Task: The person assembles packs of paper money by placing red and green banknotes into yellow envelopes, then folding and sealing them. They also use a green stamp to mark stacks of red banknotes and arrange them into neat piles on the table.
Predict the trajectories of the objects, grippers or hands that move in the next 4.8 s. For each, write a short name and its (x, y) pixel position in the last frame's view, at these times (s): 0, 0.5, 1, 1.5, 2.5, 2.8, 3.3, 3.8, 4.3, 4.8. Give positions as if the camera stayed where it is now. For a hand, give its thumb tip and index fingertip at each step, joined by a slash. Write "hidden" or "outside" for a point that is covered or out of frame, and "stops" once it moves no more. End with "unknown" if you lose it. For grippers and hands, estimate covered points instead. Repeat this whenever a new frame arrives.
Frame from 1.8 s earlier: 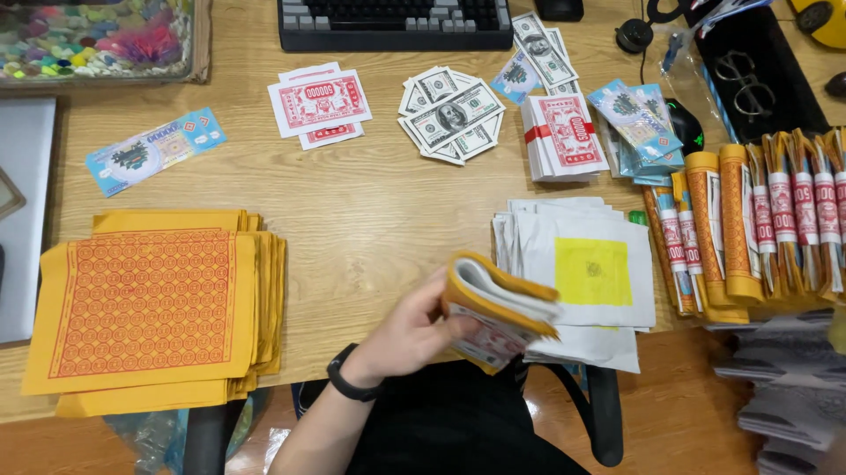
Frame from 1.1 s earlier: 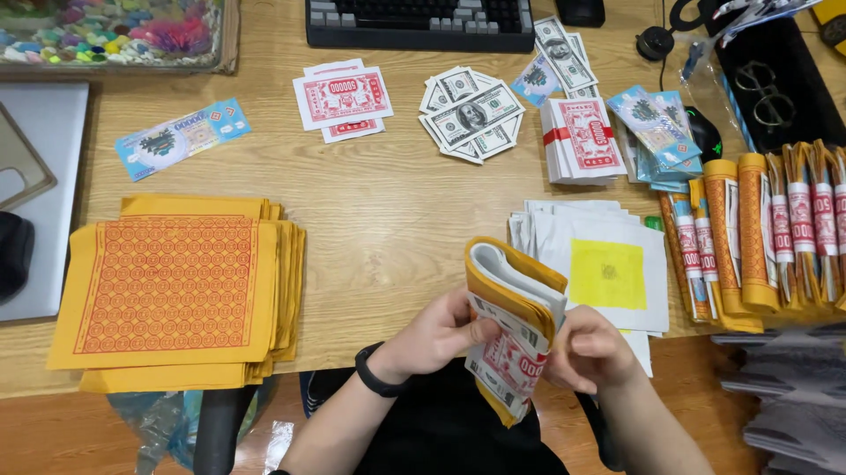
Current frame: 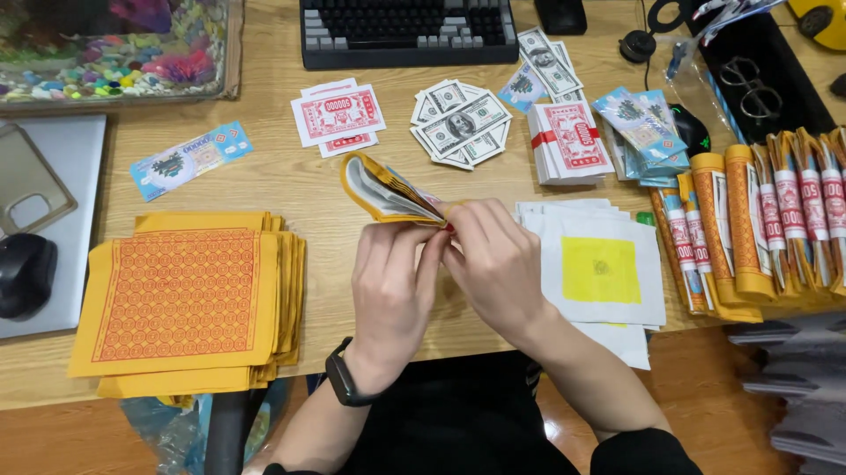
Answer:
folded yellow paper pack with banknotes: (394, 198) (441, 221) (505, 188) (500, 188) outside hidden hidden hidden hidden hidden
yellow sheets with red pattern: (181, 297) (181, 297) (181, 297) (181, 297) (181, 297) (181, 297) (181, 297) (181, 297) (199, 306) (413, 281)
left hand: (444, 236)/(436, 233) (336, 269)/(371, 229) (439, 230)/(432, 178) (451, 236)/(441, 191) (462, 267)/(477, 257) (490, 286)/(503, 279) (312, 280)/(325, 261) (216, 243)/(205, 240) (209, 229)/(189, 255) (337, 201)/(345, 231)
right hand: (446, 221)/(441, 213) (453, 229)/(458, 212) (514, 190)/(522, 182) (500, 231)/(506, 209) outside unknown

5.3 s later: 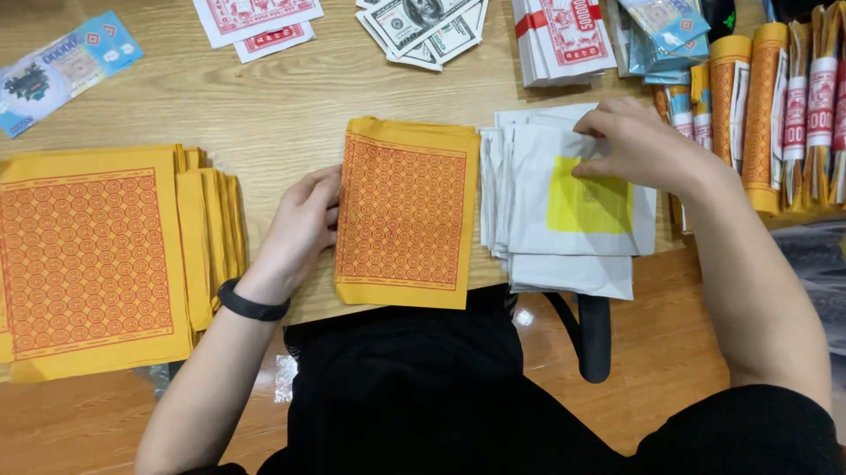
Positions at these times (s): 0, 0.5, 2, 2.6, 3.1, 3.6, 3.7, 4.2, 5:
yellow sheets with red pattern: (406, 215) (407, 215) (450, 156) (464, 122) (532, 282) (452, 214) (428, 192) (368, 191) (319, 146)
white sheets with yellow square: (590, 197) (596, 206) (417, 231) (465, 210) (481, 206) (498, 201) (464, 176) (397, 158) hidden
green hundred-dollar note: (420, 11) (420, 11) (420, 11) (420, 11) (420, 11) (420, 11) (420, 11) (425, 11) (346, 112)
left hand: (339, 177)/(355, 171) (353, 198)/(355, 189) (372, 227)/(393, 199) (368, 259)/(380, 218) (377, 332)/(406, 310) (422, 241)/(438, 210) (409, 214)/(415, 180) (340, 193)/(348, 173) (286, 145)/(288, 124)
right hand: (575, 177)/(578, 141) (614, 161)/(606, 158) (457, 213)/(430, 85) (547, 193)/(524, 153) (593, 237)/(561, 235) (525, 100)/(451, 75) (499, 107)/(430, 70) (439, 9)/outside (358, 93)/(354, 92)

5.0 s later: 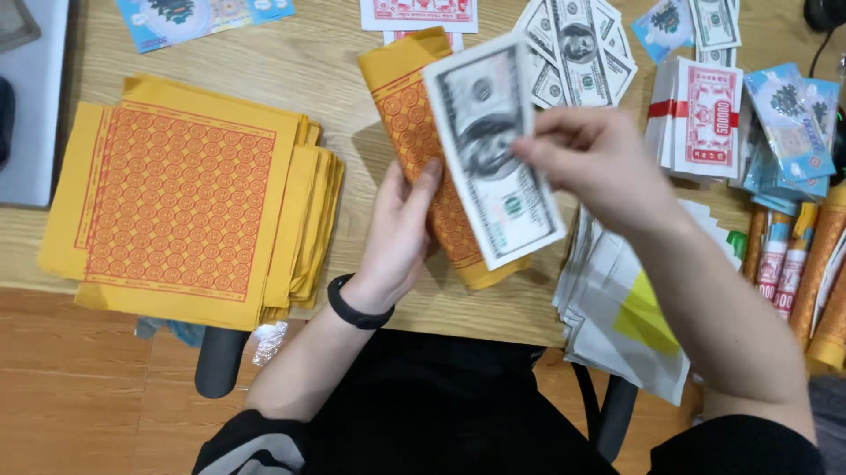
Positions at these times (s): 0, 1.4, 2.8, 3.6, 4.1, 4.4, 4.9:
yellow sheets with red pattern: (434, 161) outside (148, 160) (317, 169) (425, 195) (403, 186) (459, 219)
white sheets with yellow square: hidden (14, 168) (193, 137) (370, 143) (474, 140) hidden hidden
green hundred-dollar note: (493, 149) outside (166, 192) (318, 199) (420, 212) (407, 194) (456, 205)
red and white banknote: (419, 12) (419, 12) outside (451, 73) (484, 213) (548, 215) (515, 242)
left hand: (431, 166)/(432, 142) outside (159, 190)/(153, 134) (309, 196)/(309, 150) (412, 205)/(412, 168) (398, 197)/(392, 150) (453, 236)/(454, 185)
right hand: (523, 141)/(517, 139) (235, 14)/outside (435, 44)/outside (452, 90)/(429, 36) (460, 256)/(449, 207) (559, 221)/(556, 213) (489, 236)/(518, 227)

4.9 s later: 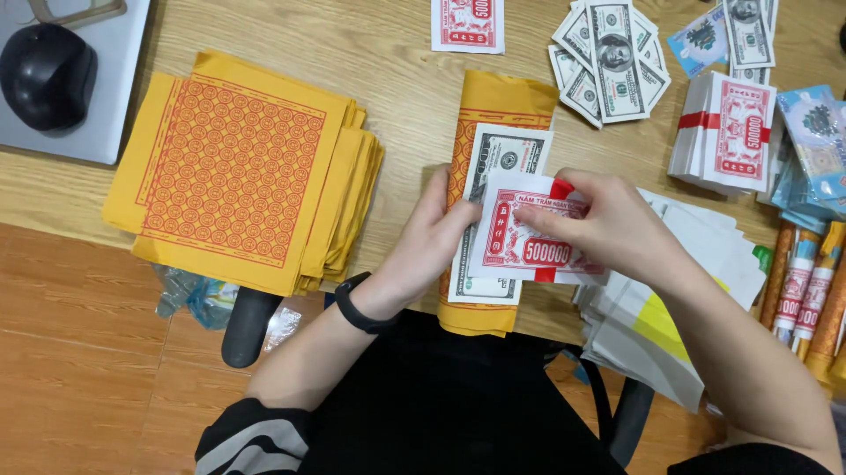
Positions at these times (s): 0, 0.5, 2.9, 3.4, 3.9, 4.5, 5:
yellow sheets with red pattern: (492, 201) (487, 190) (527, 227) (524, 230) (590, 283) (587, 316) (598, 243)
white sheets with yellow square: hidden hidden (582, 187) (581, 189) (617, 261) (608, 297) (610, 224)
green hundred-dollar note: (492, 185) (499, 160) (537, 215) (534, 218) (570, 296) (568, 325) (580, 270)
red and white banknote: (542, 231) (548, 210) (548, 262) (546, 265) (595, 328) (593, 364) (601, 288)
left hand: (486, 215)/(489, 169) (487, 192)/(476, 165) (516, 223)/(528, 196) (516, 223)/(529, 198) (571, 295)/(577, 279) (584, 324)/(586, 308) (571, 265)/(571, 237)
right hand: (520, 219)/(547, 215) (565, 191)/(599, 153) unknown

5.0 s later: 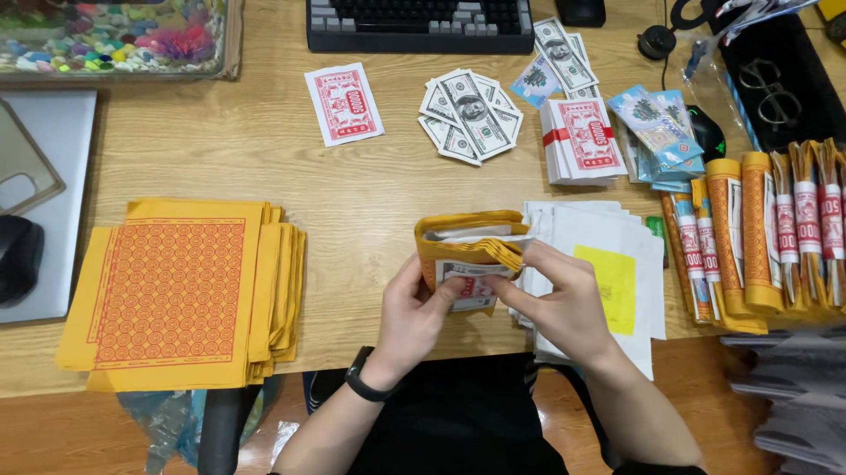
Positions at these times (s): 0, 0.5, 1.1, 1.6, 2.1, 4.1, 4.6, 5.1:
yellow sheets with red pattern: (471, 253) (403, 197) (454, 231) (502, 184) (475, 164) hidden hidden hidden
white sheets with yellow square: (473, 235) (406, 187) hidden hidden hidden hidden hidden hidden
green hundred-dollar note: (465, 280) hidden hidden (502, 189) (480, 157) hidden hidden hidden
red and white banknote: (476, 288) (467, 250) (453, 190) (483, 233) (474, 206) hidden hidden hidden
left hand: (462, 280)/(455, 256) (460, 241)/(452, 241) (316, 280)/(348, 254) (440, 238)/(431, 176) (425, 216)/(403, 162) unknown
right hand: (483, 279)/(493, 258) (460, 229)/(463, 228) (477, 248)/(480, 225) (506, 201)/(511, 182) (502, 199)/(490, 208) unknown

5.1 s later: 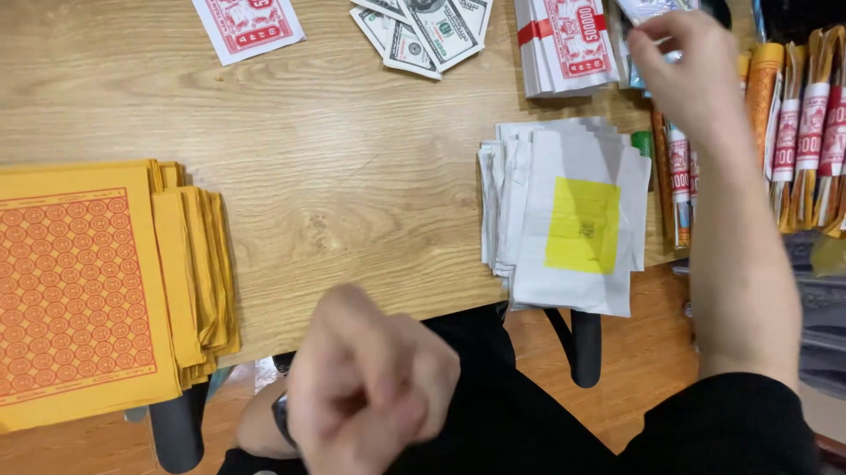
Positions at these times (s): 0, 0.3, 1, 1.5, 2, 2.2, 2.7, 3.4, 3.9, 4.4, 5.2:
bundle of red banknotes with red band: (574, 33) (564, 25) (535, 64) (441, 165) (422, 209) (450, 216) (450, 195) (436, 183) (414, 182) (428, 179) (420, 188)
right hand: (635, 35)/(635, 35) (544, 39)/(580, 0) (535, 95)/(549, 31) (457, 223)/(442, 169) (436, 266)/(429, 203) (457, 242)/(454, 185) (450, 262)/(461, 197) (458, 237)/(467, 196) (449, 235)/(453, 213) (442, 239)/(449, 215) (454, 234)/(451, 223)

